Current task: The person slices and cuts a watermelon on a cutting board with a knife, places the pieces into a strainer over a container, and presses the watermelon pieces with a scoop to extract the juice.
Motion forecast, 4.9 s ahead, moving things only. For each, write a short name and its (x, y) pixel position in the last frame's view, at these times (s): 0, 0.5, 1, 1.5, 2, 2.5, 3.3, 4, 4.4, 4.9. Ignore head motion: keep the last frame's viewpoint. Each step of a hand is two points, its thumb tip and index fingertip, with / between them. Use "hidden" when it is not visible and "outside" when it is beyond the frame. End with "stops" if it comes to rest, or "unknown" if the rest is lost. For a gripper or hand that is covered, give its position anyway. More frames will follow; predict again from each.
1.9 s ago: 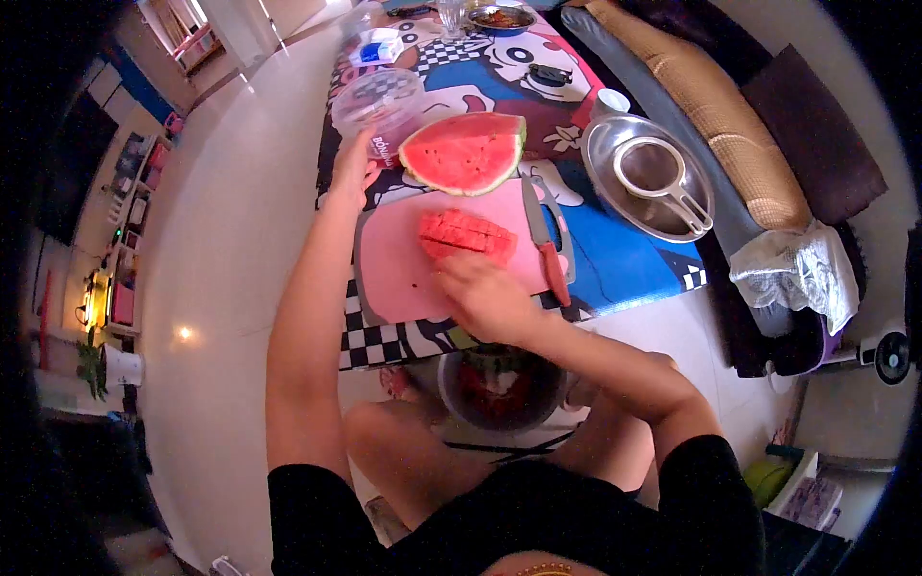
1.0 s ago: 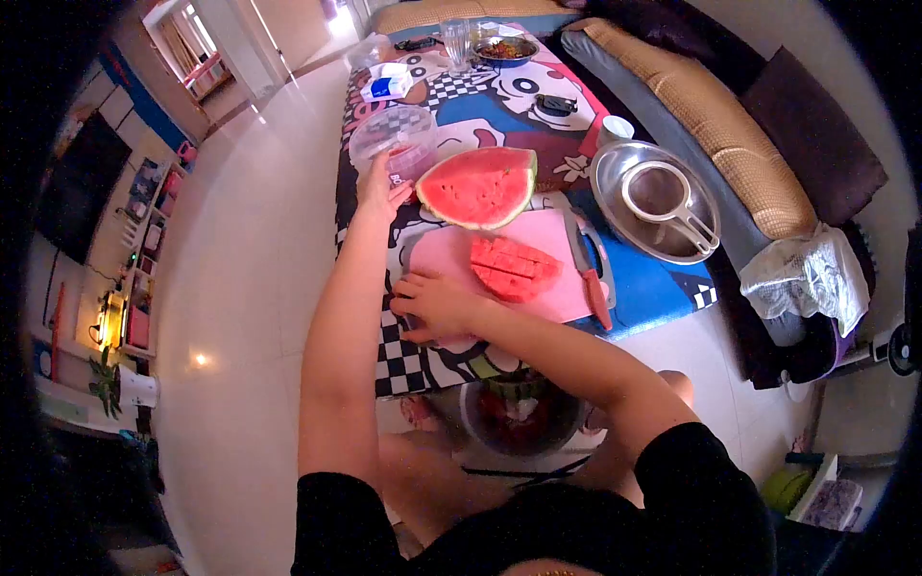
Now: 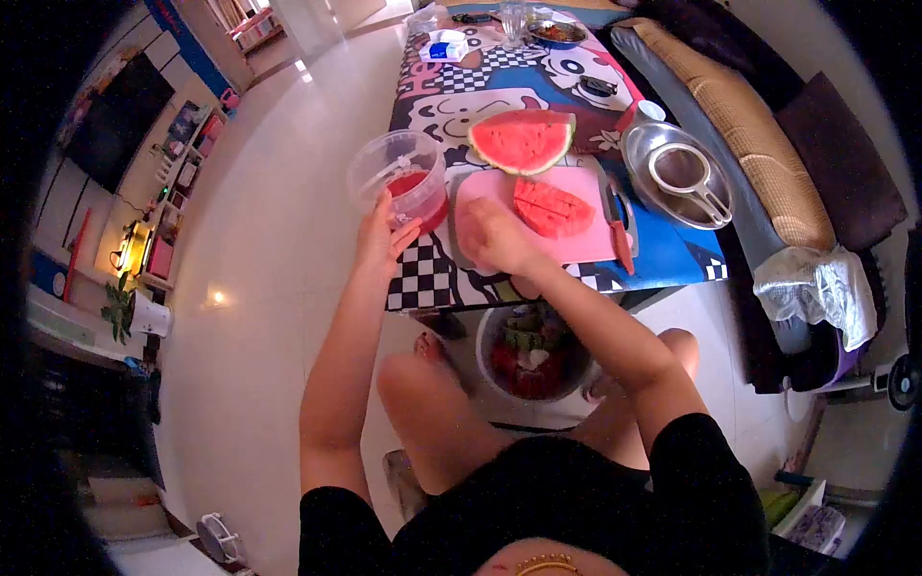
clear plastic container: (401, 183) (407, 182) (409, 188) (409, 188) (409, 188) (409, 188) (409, 188) (401, 185) (397, 183) (434, 182)
pink cutting board: (542, 216) (542, 216) (546, 217) (555, 214) (554, 214) (553, 214) (570, 219) (593, 220) stops
steel bowl: (677, 174) (677, 174) (681, 172) (675, 158) (660, 140) (638, 120) stops
left hand: (384, 191)/(392, 199) (436, 227)/(434, 226) (464, 250)/(460, 235) (484, 253)/(464, 229) (485, 254)/(461, 227) (480, 256)/(462, 229) (495, 257)/(488, 232) (446, 248)/(428, 231) (428, 236)/(410, 213) (463, 243)/(449, 216)
right hand: (471, 239)/(462, 211) (533, 215)/(539, 200) (667, 194)/(646, 202) (676, 192)/(664, 198) (684, 174)/(681, 186) (648, 160)/(638, 177) (638, 204)/(646, 202) (502, 178)/(498, 178) (431, 166)/(435, 185) (475, 178)/(469, 181)

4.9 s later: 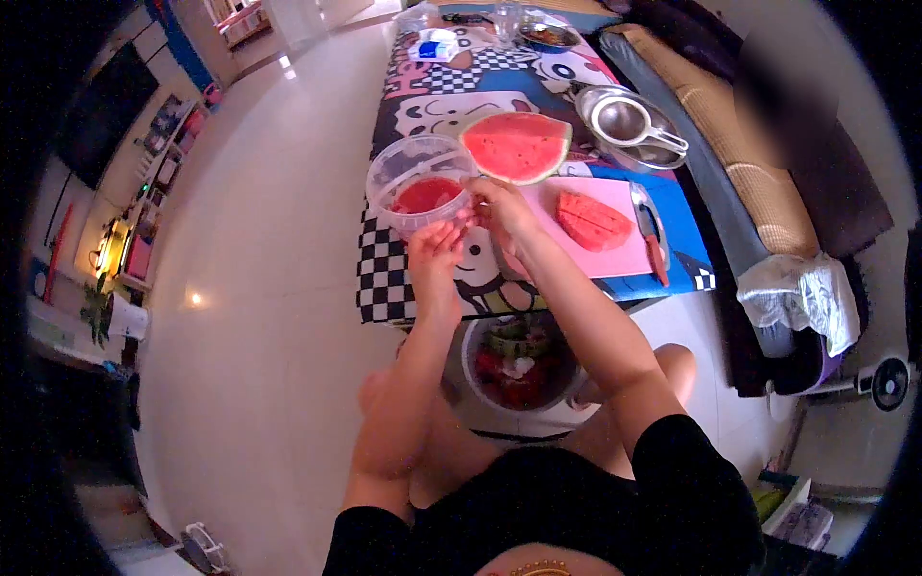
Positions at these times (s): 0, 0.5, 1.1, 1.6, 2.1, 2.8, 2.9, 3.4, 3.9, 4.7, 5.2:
clear plastic container: (424, 187) (444, 192) stops
white mesh strainer: (621, 121) (621, 121) (624, 120) (614, 121) (648, 89) (539, 208) (542, 215) (524, 233) (516, 232) (520, 226) (524, 232)
white plastic scoop: hidden hidden hidden hidden hidden hidden hidden hidden (598, 258) (663, 243) (644, 204)
left hand: (454, 253)/(439, 224) (487, 261)/(468, 231) (637, 147)/(645, 137) (623, 141)/(626, 136) (657, 133)/(638, 128) (553, 243)/(563, 247) (554, 251)/(563, 257) (533, 264)/(521, 257) (515, 253)/(507, 247) (531, 255)/(513, 237) (531, 256)/(523, 242)
right hand: (469, 184)/(461, 187) (548, 207)/(550, 206) (669, 142)/(669, 127) (651, 154)/(657, 135) (674, 139)/(687, 137) (562, 284)/(581, 264) (565, 293)/(585, 270) (594, 290)/(576, 295) (629, 268)/(624, 257) (697, 252)/(690, 247) (671, 229)/(668, 217)

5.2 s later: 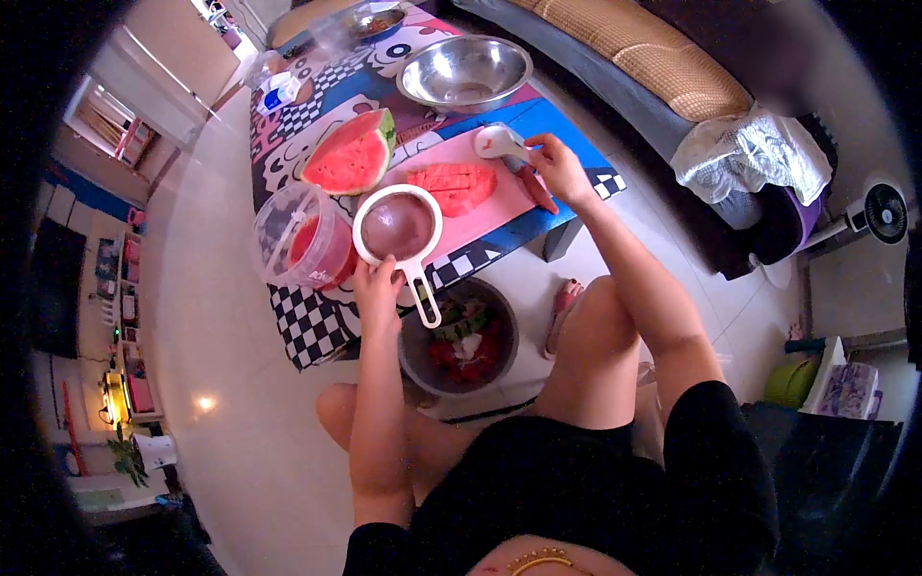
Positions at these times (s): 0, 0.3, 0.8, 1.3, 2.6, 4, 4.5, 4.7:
white mesh strainer: (398, 228) (403, 231) (401, 235) (402, 237) (406, 227) (263, 232) (273, 219) (275, 215)
white plastic scoop: (498, 143) (472, 150) (460, 140) stops
handful of watermelon cubes: (474, 186) (474, 186) (460, 187) (453, 183) (445, 148) (263, 224) (287, 221) (287, 221)
left hand: (389, 256)/(381, 245) (392, 257)/(381, 245) (390, 264)/(376, 248) (389, 267)/(381, 256) (395, 254)/(391, 252) (257, 255)/(255, 238) (265, 245)/(263, 231) (266, 243)/(270, 232)
right hand: (534, 154)/(528, 143) (511, 170)/(514, 154) (454, 222)/(459, 154) (449, 221)/(458, 152) (442, 173)/(433, 152) (266, 249)/(245, 235) (266, 188)/(249, 192) (351, 147)/(337, 137)

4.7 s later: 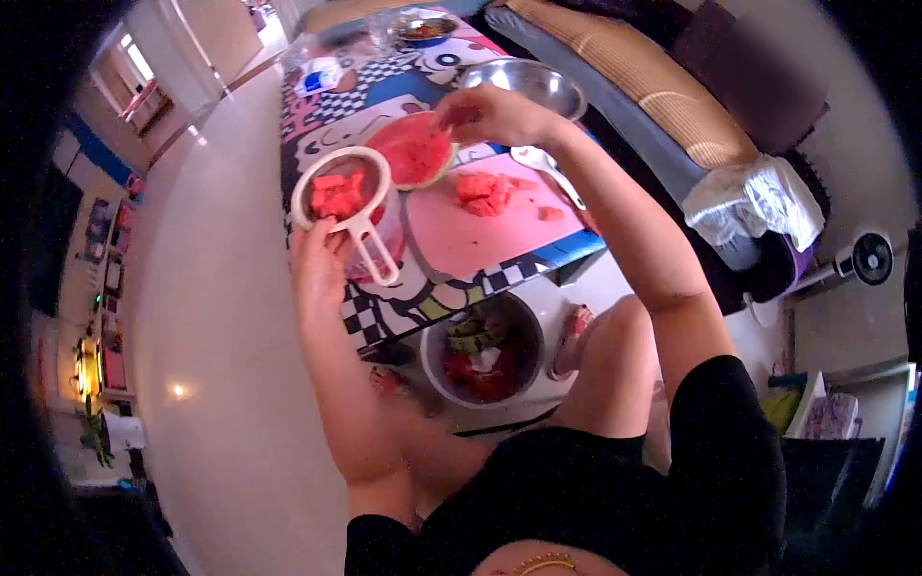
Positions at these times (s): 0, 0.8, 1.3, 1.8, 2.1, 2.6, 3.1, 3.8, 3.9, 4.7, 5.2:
white mesh strainer: (341, 189) (348, 190) (348, 190) (341, 195) (346, 194) (347, 192) (342, 191) (325, 194) stops
white plastic scoop: (532, 156) (532, 156) (532, 156) (532, 156) (530, 156) (529, 156) (360, 141) (309, 192) (310, 192) (318, 190) (320, 193)
small watermelon piece: (549, 213) (536, 198) (511, 141) (350, 138) hidden hidden hidden hidden hidden hidden hidden
left hand: (328, 216)/(327, 207) (333, 219)/(327, 206) (337, 220)/(329, 204) (333, 225)/(324, 206) (336, 222)/(331, 206) (338, 221)/(336, 206) (332, 221)/(335, 201) (303, 189)/(311, 192) (302, 193)/(311, 192) (317, 193)/(326, 189) (318, 199)/(321, 196)
right hand: (449, 136)/(433, 124) (531, 196)/(527, 171) (507, 161)/(501, 150) (348, 160)/(336, 148) (452, 135)/(453, 128) (541, 177)/(548, 156) (426, 153)/(403, 134) (338, 182)/(357, 152) (342, 181)/(373, 149) (345, 189)/(345, 168) (343, 193)/(341, 161)

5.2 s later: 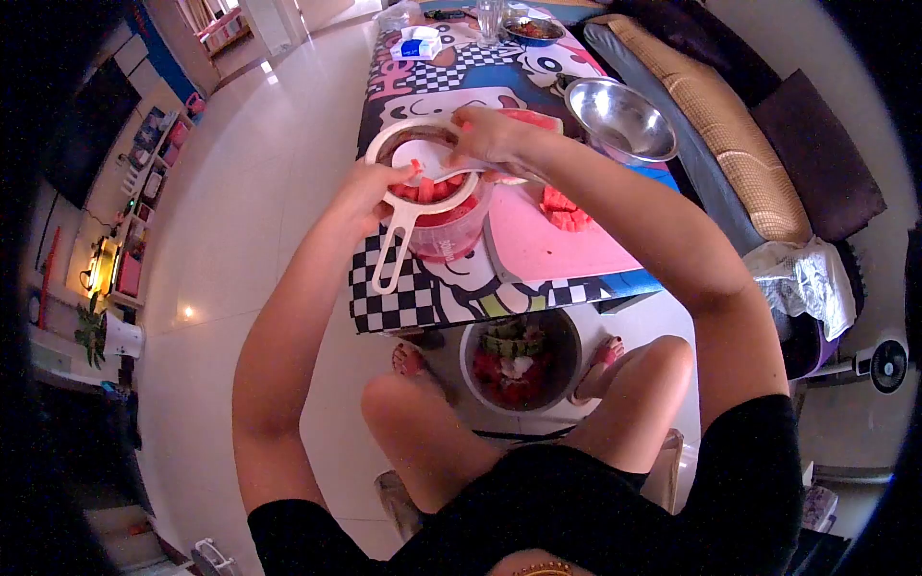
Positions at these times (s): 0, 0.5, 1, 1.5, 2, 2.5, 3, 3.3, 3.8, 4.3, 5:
white plastic scoop: (424, 160) (436, 146) (439, 137) (410, 155) (414, 164) (427, 165) (431, 160) (444, 145) (443, 155) (446, 170) (428, 166)
left hand: (415, 165)/(415, 162) (399, 143)/(415, 154) (378, 141)/(405, 152) (382, 141)/(411, 149) (391, 145)/(416, 149) (384, 145)/(408, 151) (385, 140)/(412, 150) (369, 143)/(396, 151) (371, 141)/(400, 149) (384, 142)/(412, 156) (402, 152)/(407, 154)
right hand: (444, 167)/(445, 134) (461, 157)/(456, 154) (467, 129)/(467, 109) (448, 154)/(430, 138) (446, 166)/(430, 154) (466, 162)/(446, 152) (461, 155)/(445, 149) (485, 135)/(476, 125) (483, 150)/(472, 138) (475, 170)/(463, 160) (449, 169)/(464, 138)

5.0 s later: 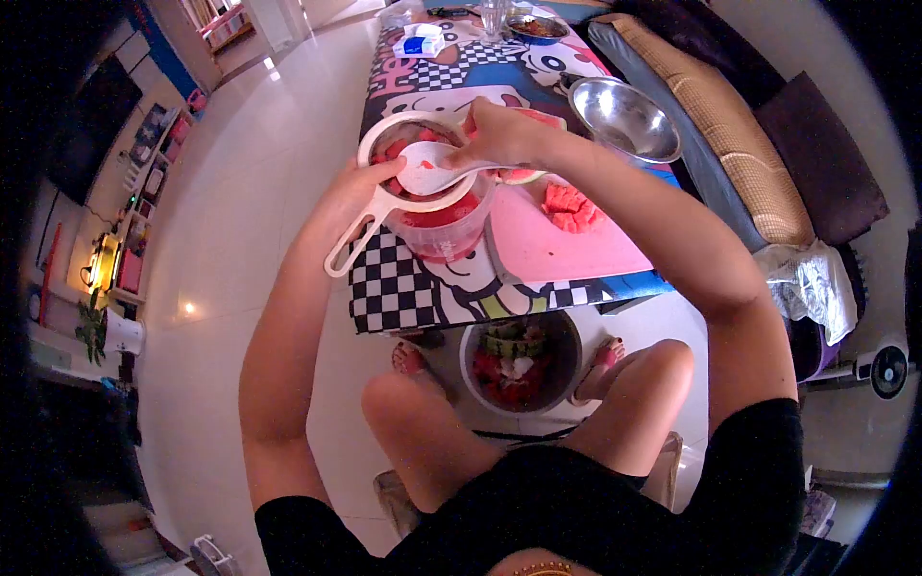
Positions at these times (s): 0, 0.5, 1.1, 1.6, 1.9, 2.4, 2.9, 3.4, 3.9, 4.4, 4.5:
white mesh strainer: (416, 161) (423, 143) stops
white plastic scoop: (428, 167) (435, 147) (427, 151) (426, 150) (422, 153) (424, 154) (427, 157) (435, 148) (421, 118) (414, 132) (414, 122)
left hand: (402, 151)/(408, 154) (353, 160)/(378, 151) (411, 161)/(420, 161) (418, 147)/(414, 144) (415, 153)/(410, 138) (415, 157)/(407, 149) (420, 158)/(404, 148) (411, 151)/(415, 155) (411, 172)/(422, 163) stops
right hand: (450, 170)/(466, 138) (446, 151)/(450, 142) (443, 161)/(456, 149) (434, 158)/(442, 139) (439, 154)/(452, 128) (432, 151)/(454, 125) (435, 151)/(454, 133) (444, 142)/(481, 99) (467, 124)/(450, 106) (459, 140)/(444, 123) (459, 133)/(446, 117)

